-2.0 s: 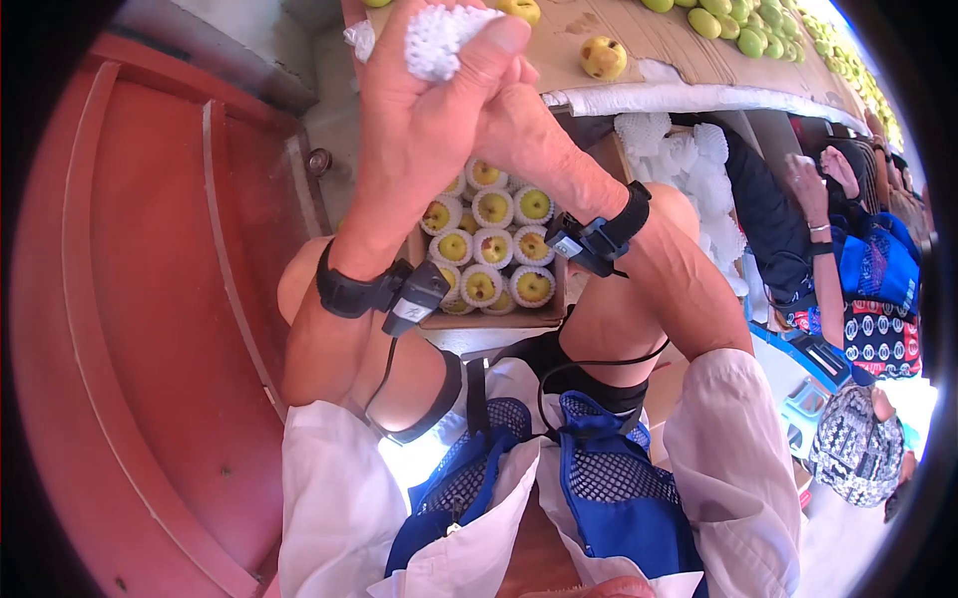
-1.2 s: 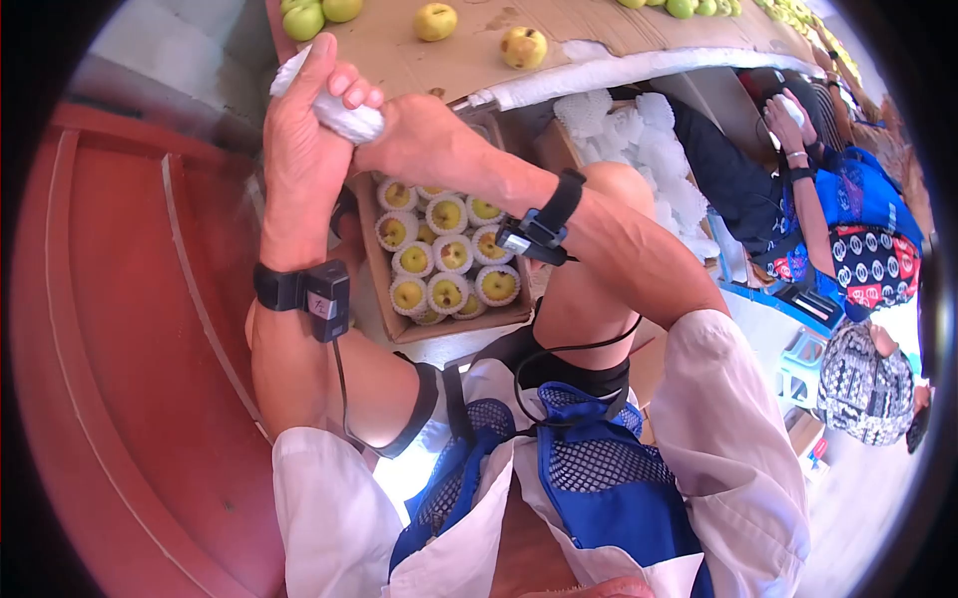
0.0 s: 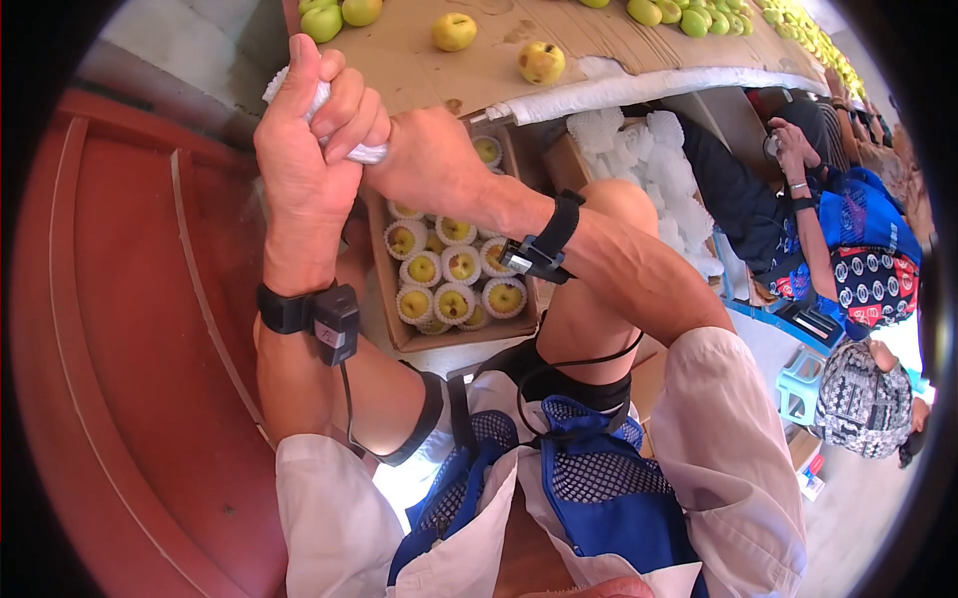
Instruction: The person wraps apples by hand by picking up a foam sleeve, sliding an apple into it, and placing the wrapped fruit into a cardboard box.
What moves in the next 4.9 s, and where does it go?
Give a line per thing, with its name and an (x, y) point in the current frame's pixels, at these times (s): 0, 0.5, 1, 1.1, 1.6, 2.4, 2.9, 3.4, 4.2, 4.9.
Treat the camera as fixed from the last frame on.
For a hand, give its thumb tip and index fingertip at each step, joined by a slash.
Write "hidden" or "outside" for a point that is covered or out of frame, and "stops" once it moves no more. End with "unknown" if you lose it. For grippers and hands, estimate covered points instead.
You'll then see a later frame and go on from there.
white foam net sleeve: (341, 130) (334, 123) (353, 95) (361, 86) (432, 30) (416, 36) (394, 59) (378, 61) (392, 56) (431, 67)
white foam net sleeve: (314, 105) (314, 118) (326, 108) (329, 104) (293, 84) (329, 63) stops
left hand: (297, 39)/(326, 82) (305, 50)/(322, 65) (349, 70)/(357, 54) (351, 70)/(359, 50) (322, 69)/(302, 60) (402, 35)/(420, 40) (389, 70)/(396, 61) (385, 66)/(375, 55) (370, 81)/(379, 49) (414, 97)/(407, 44)
right hand: (362, 164)/(383, 164) (344, 183)/(354, 141) (376, 106)/(387, 99) (385, 98)/(395, 94) (444, 45)/(455, 44) (421, 71)/(438, 65) (421, 67)/(422, 70) (414, 63)/(428, 58) (426, 41)/(397, 66) (442, 51)/(433, 45)

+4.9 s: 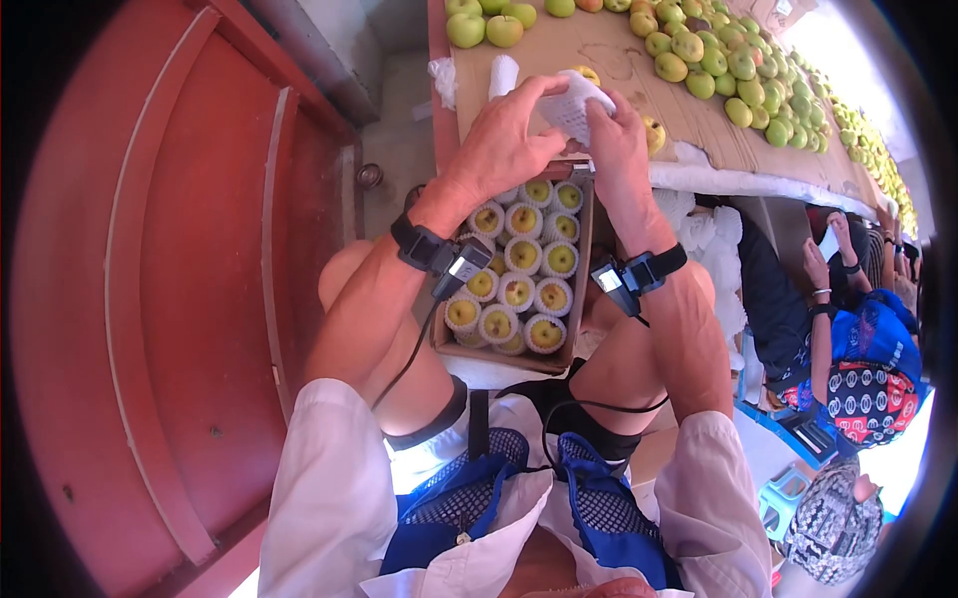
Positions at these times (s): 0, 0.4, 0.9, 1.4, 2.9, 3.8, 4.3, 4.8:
white foam net sleeve: (575, 108) (553, 91) (550, 99) (561, 97) (554, 102) (565, 101) (547, 101) (538, 104)
left hand: (559, 126)/(566, 82) (544, 95)/(544, 74) (521, 80)/(539, 76) (537, 99)/(538, 92) (517, 84)/(537, 80) (556, 106)/(540, 97) (508, 85)/(532, 76) (501, 84)/(527, 78)
right hand: (586, 99)/(576, 90) (561, 100)/(566, 88) (588, 90)/(568, 94) (609, 88)/(590, 91) (594, 92)/(574, 92) (600, 84)/(582, 93) (589, 93)/(555, 93) (583, 96)/(567, 95)

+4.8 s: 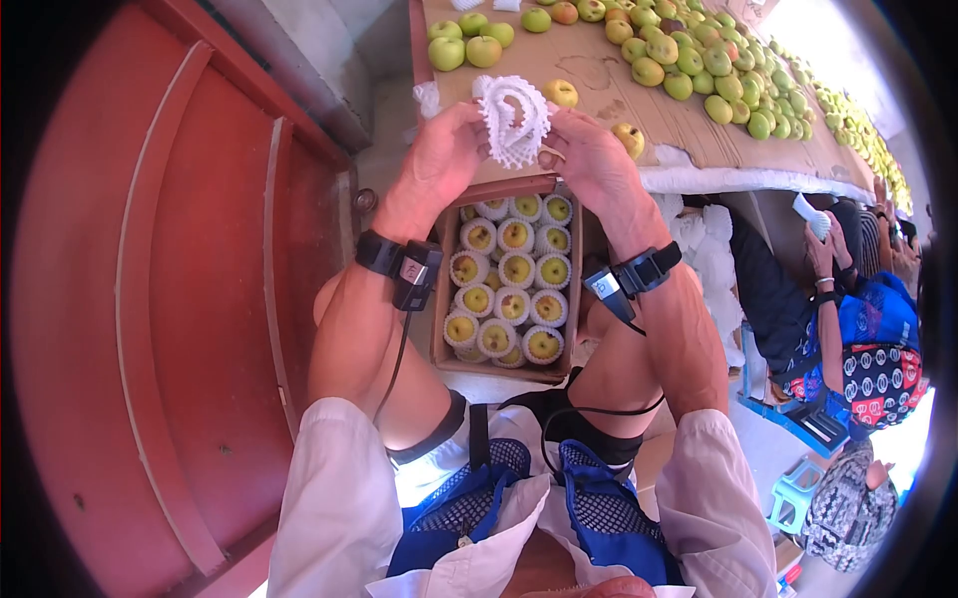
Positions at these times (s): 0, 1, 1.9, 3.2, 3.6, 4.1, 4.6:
white foam net sleeve: (513, 120) (504, 126) (535, 95) (500, 99) (531, 116) (533, 112) (538, 132)
left hand: (477, 104)/(502, 96) (489, 105)/(512, 99) (490, 104)/(507, 100) (463, 95)/(474, 93) (512, 116)/(514, 110) (482, 95)/(503, 95) (501, 116)/(521, 108)
right hand: (555, 108)/(540, 109) (544, 114)/(522, 117) (568, 106)/(548, 94) (546, 102)/(546, 97) (555, 103)/(543, 109) (575, 114)/(561, 108) (566, 121)/(545, 112)

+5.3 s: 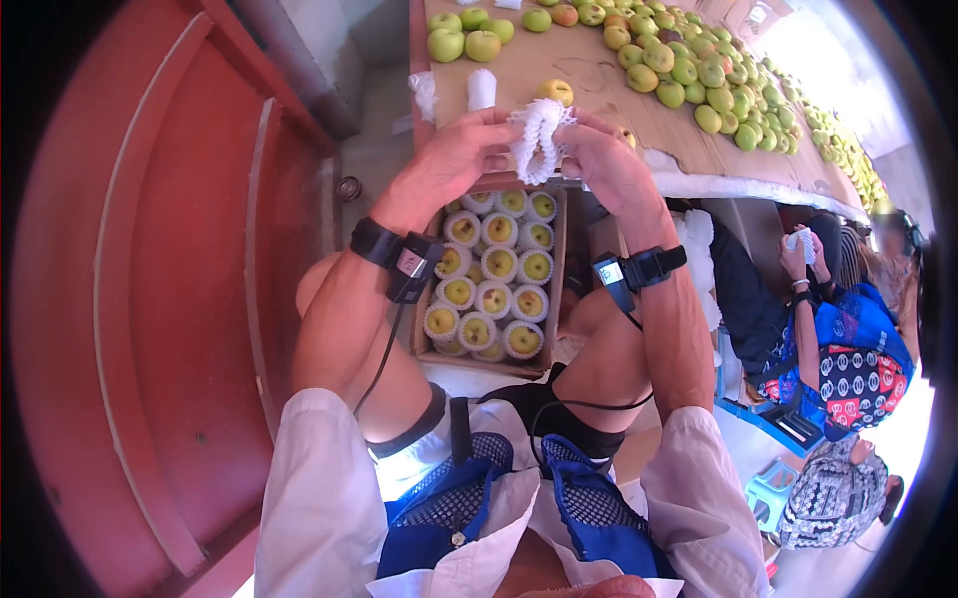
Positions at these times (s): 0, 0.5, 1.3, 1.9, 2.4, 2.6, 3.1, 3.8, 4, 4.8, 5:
white foam net sleeve: (539, 139) (579, 186) (633, 139) (621, 139) (594, 130) (588, 126) (558, 119) (540, 117) (543, 118) (527, 118) (524, 141)
yellow apple with dark blemish: (626, 139) (626, 139) (626, 139) (620, 136) (595, 126) (588, 122) (560, 113) (542, 115) (546, 115) (529, 116) (525, 138)
left hand: (518, 122)/(529, 122) (555, 167)/(566, 168) (612, 121)/(613, 123) (595, 116)/(597, 120) (564, 114)/(568, 112) (556, 112)/(562, 113) (523, 103)/(528, 104) (504, 96)/(515, 98) (527, 100)/(536, 100) (519, 107)/(524, 104) (515, 126)/(512, 117)
right hand: (560, 128)/(547, 122) (596, 181)/(584, 174) (652, 127)/(645, 131) (645, 120)/(637, 129) (624, 107)/(617, 116) (619, 102)/(608, 110) (596, 92)/(583, 99) (580, 94)/(560, 100) (579, 95)/(563, 102) (580, 101)/(579, 97) (540, 154)/(565, 101)

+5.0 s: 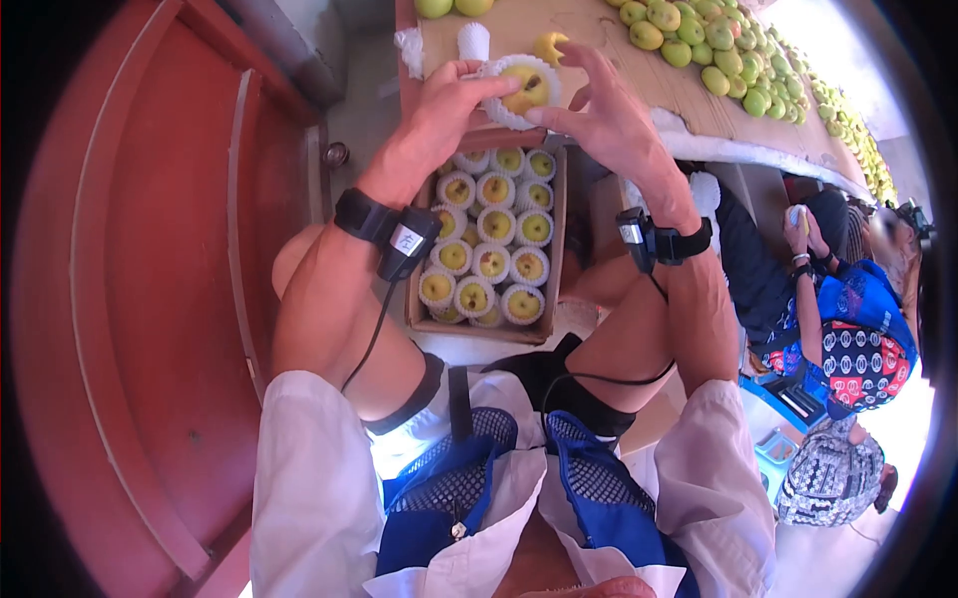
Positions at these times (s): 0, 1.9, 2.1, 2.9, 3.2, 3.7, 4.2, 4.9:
white foam net sleeve: (521, 91) hidden hidden hidden (454, 173) stops
white foam net sleeve: (474, 45) (474, 45) (474, 45) (474, 45) (474, 45) (474, 45) (465, 59) (463, 85)
yellow apple with dark blemish: (522, 88) hidden hidden hidden (451, 171) stops

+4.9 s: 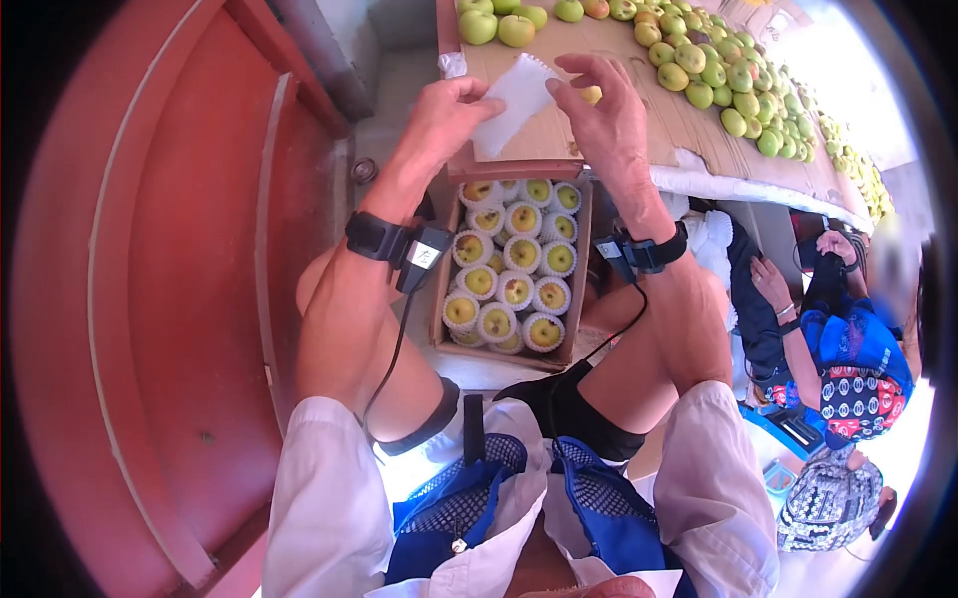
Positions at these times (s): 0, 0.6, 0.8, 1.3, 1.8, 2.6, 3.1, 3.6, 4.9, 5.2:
white foam net sleeve: (513, 103) (522, 113) (518, 116) (525, 125) (545, 128) (553, 124) (542, 114) (540, 108) (545, 102) (566, 96)
left hand: (505, 105)/(499, 99) (507, 110)/(503, 104) (503, 111)/(497, 103) (517, 117)/(512, 111) (523, 80)/(547, 92) (530, 106)/(553, 99) (520, 104)/(524, 88) (515, 98)/(505, 88) (534, 108)/(516, 92) (531, 87)/(529, 89)
right hand: (553, 88)/(563, 68) (542, 112)/(555, 89) (546, 112)/(557, 89) (539, 119)/(546, 109) (562, 112)/(546, 106) (574, 114)/(554, 105) (555, 114)/(552, 107) (557, 107)/(560, 96) (565, 103)/(571, 102) (579, 100)/(573, 88)

